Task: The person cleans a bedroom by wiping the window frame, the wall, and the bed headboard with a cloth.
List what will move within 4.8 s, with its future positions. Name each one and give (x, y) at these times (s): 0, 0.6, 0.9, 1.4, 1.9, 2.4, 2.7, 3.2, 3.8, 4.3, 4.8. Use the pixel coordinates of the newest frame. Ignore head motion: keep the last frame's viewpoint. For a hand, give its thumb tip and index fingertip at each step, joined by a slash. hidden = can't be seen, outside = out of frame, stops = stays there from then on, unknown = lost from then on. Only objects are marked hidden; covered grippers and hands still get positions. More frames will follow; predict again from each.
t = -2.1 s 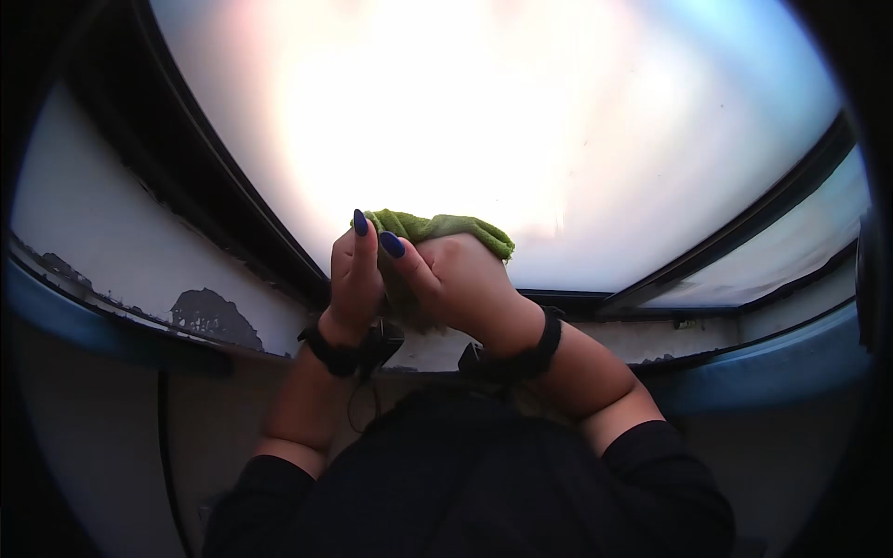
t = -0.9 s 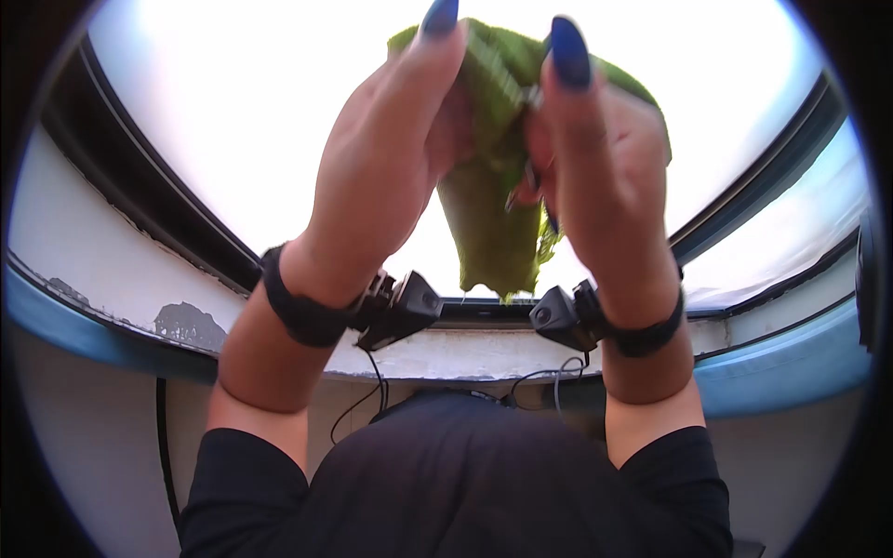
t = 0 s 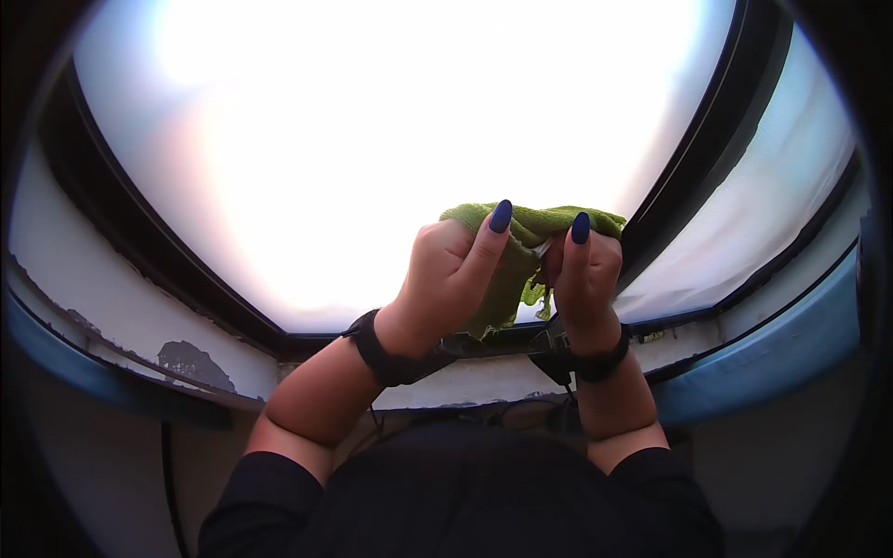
green cleaning cloth: (522, 237) (577, 237) (617, 188) (524, 224) (514, 193) (611, 253) (634, 238) (590, 290) (530, 262) (471, 261) (451, 209)
left hand: (502, 211)/(499, 258) (571, 253)/(557, 251) (609, 135)/(568, 192) (501, 217)/(475, 253) (457, 215)/(452, 265) (679, 98)/(670, 174) (620, 257)/(591, 304) (603, 226)/(592, 287) (516, 262)/(485, 299) (464, 278)/(449, 288) (422, 248)/(419, 265)
right hand: (577, 215)/(559, 268) (658, 204)/(623, 254) (675, 126)/(643, 186) (482, 220)/(511, 274) (443, 237)/(485, 273) (657, 143)/(637, 173) (596, 253)/(589, 271) (602, 250)/(593, 275) (491, 267)/(508, 279) (440, 276)/(456, 282) (400, 248)/(426, 259)

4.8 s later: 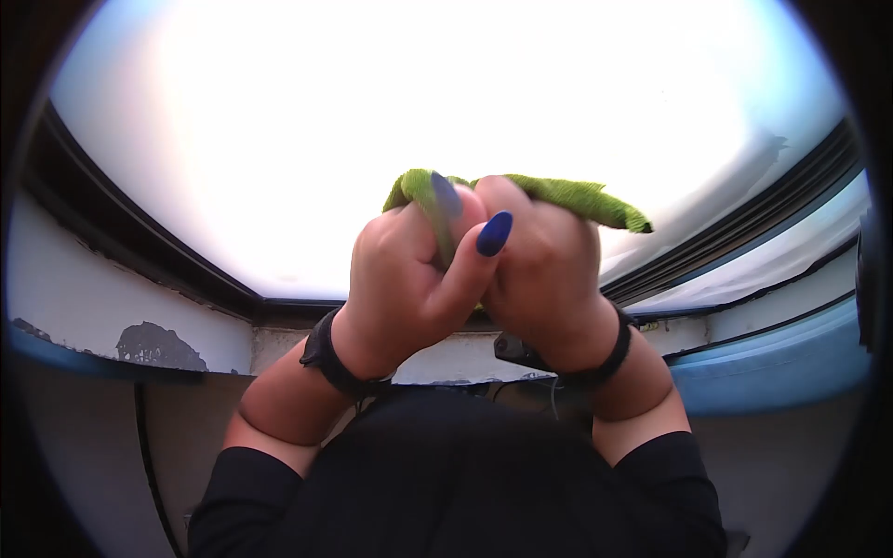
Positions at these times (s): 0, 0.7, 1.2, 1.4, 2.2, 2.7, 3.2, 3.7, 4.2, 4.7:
green cleaning cloth: (523, 188) (429, 219) (236, 143) (280, 228) (305, 255) (283, 244) (289, 249) (282, 247) (283, 256) (271, 239)
left hand: (485, 238)/(465, 252) (392, 244)/(387, 286) (154, 239)/(231, 227) (212, 276)/(271, 285) (276, 261)/(302, 273) (279, 283)/(295, 247) (280, 268)/(294, 253) (272, 269)/(289, 254) (280, 264)/(300, 251) (282, 270)/(284, 269)
right hand: (445, 229)/(476, 246) (387, 255)/(404, 261) (187, 228)/(229, 222) (245, 274)/(270, 275) (337, 278)/(329, 262) (318, 284)/(282, 237) (313, 294)/(292, 253) (295, 295)/(289, 235) (271, 295)/(275, 237) (228, 282)/(281, 279)

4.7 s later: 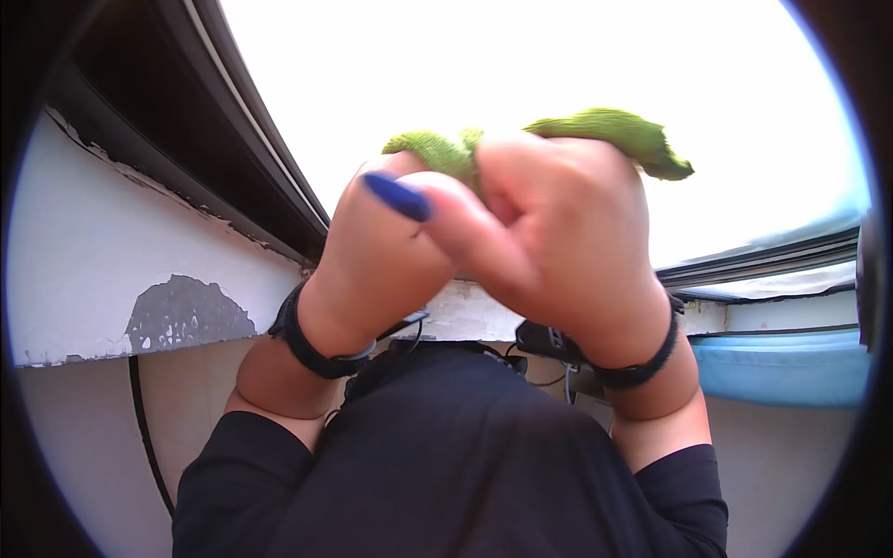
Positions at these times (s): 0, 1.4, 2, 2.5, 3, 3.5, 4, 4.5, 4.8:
green cleaning cloth: (467, 151) (338, 122) (435, 293) (524, 413) (569, 401) (620, 399) (624, 351) (601, 347) (611, 340)
left hand: (462, 199)/(455, 198) (374, 197)/(370, 175) (427, 366)/(457, 310) (562, 493)/(582, 452) (613, 456)/(619, 427) (640, 445)/(640, 427) (616, 342)/(611, 334) (566, 306)/(544, 294) (538, 272)/(527, 288)
right hand: (399, 207)/(494, 213) (250, 267)/(330, 228) (454, 405)/(501, 371) (576, 354)/(513, 351) (592, 324)/(564, 340) (639, 368)/(610, 380) (644, 374)/(638, 370) (640, 362)/(649, 360) (654, 355)/(642, 364)

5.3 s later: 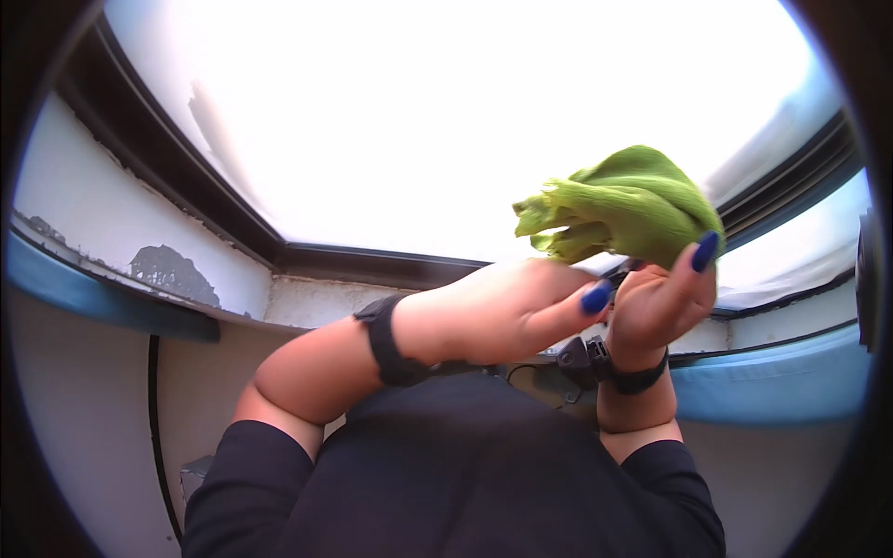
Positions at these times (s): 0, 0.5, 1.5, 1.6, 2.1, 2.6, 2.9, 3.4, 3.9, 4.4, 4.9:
green cleaning cloth: (635, 209) (634, 126) (322, 220) (320, 222) (174, 181) (287, 190) (302, 223) (263, 244) (325, 255) (423, 254) (362, 250)
left hand: (623, 261)/(626, 292) (615, 170)/(578, 232) (253, 260)/(301, 229) (254, 264)/(302, 235) unknown
right hand: (712, 248)/(700, 206) (662, 128)/(641, 79) (269, 262)/(273, 256) (268, 268)/(273, 260) (168, 195)/(160, 132) (223, 238)/(224, 229) (243, 257)/(243, 250) (254, 279)/(265, 264) (327, 290)/(342, 277) (440, 295)/(444, 280) (401, 282)/(394, 278)

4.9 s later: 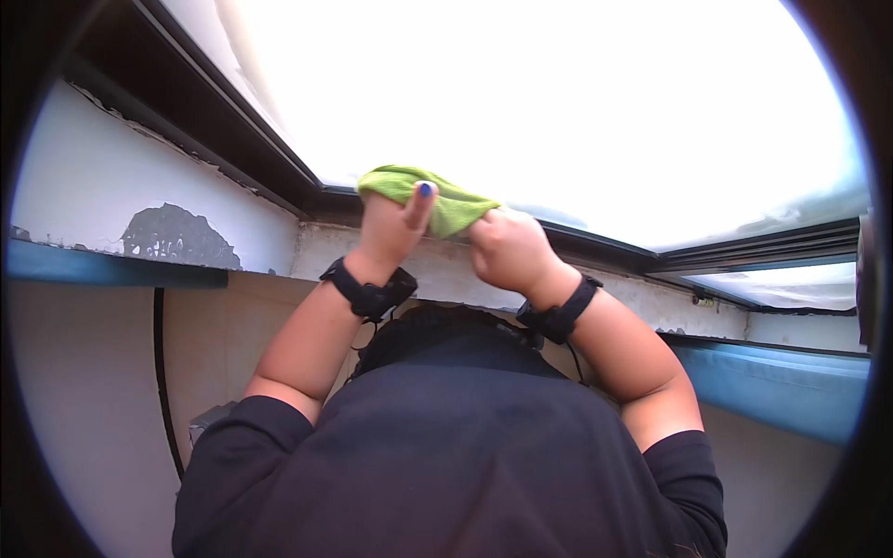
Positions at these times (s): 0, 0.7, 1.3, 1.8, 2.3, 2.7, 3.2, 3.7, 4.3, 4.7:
green cleaning cloth: (435, 202) (401, 197) (575, 235) (618, 230) (618, 232) (626, 246) (758, 216) (602, 230) (674, 173) (557, 217)
left hand: (412, 178)/(406, 203) (392, 180)/(395, 185) (582, 234)/(550, 271) (658, 264)/(632, 286) (619, 264)/(588, 261) (663, 233)/(624, 279) (798, 220)/(745, 261) (640, 242)/(597, 256) (663, 132)/(619, 214) (580, 196)/(538, 234)
right hand: (473, 241)/(464, 235) (471, 225)/(460, 216) (638, 260)/(633, 248) (612, 271)/(602, 269) (651, 260)/(643, 253) (651, 251)/(641, 245) (784, 228)/(780, 204) (636, 241)/(627, 236) (720, 212)/(700, 200) (600, 222)/(592, 221)

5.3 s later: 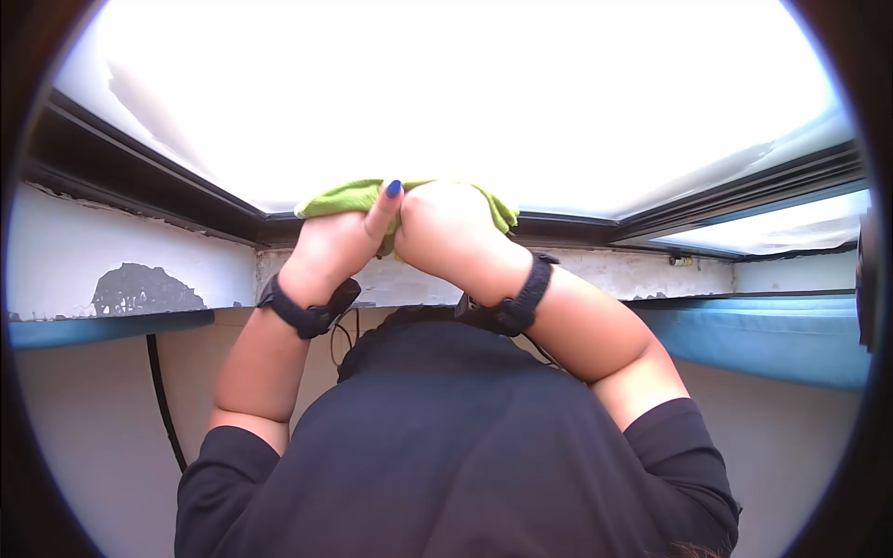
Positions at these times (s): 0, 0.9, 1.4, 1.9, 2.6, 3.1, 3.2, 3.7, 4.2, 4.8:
green cleaning cloth: (377, 197) (323, 206) (190, 151) (292, 196) (484, 204) (540, 213) (529, 214) (562, 217) (694, 166) hidden
left hand: (409, 191)/(386, 210) (343, 188)/(335, 215) (151, 156)/(225, 199) (262, 191)/(296, 238) (481, 184)/(461, 234) (575, 223)/(527, 250) (545, 216)/(499, 253) (575, 213)/(540, 253) (742, 172)/(712, 220) unknown
right hand: (409, 229)/(415, 231) (360, 223)/(374, 232) (222, 176)/(240, 173) (310, 221)/(318, 223) (517, 218)/(522, 225) (589, 226)/(591, 230) (568, 228)/(572, 232) (592, 229)/(582, 223) (709, 184)/(701, 176) unknown

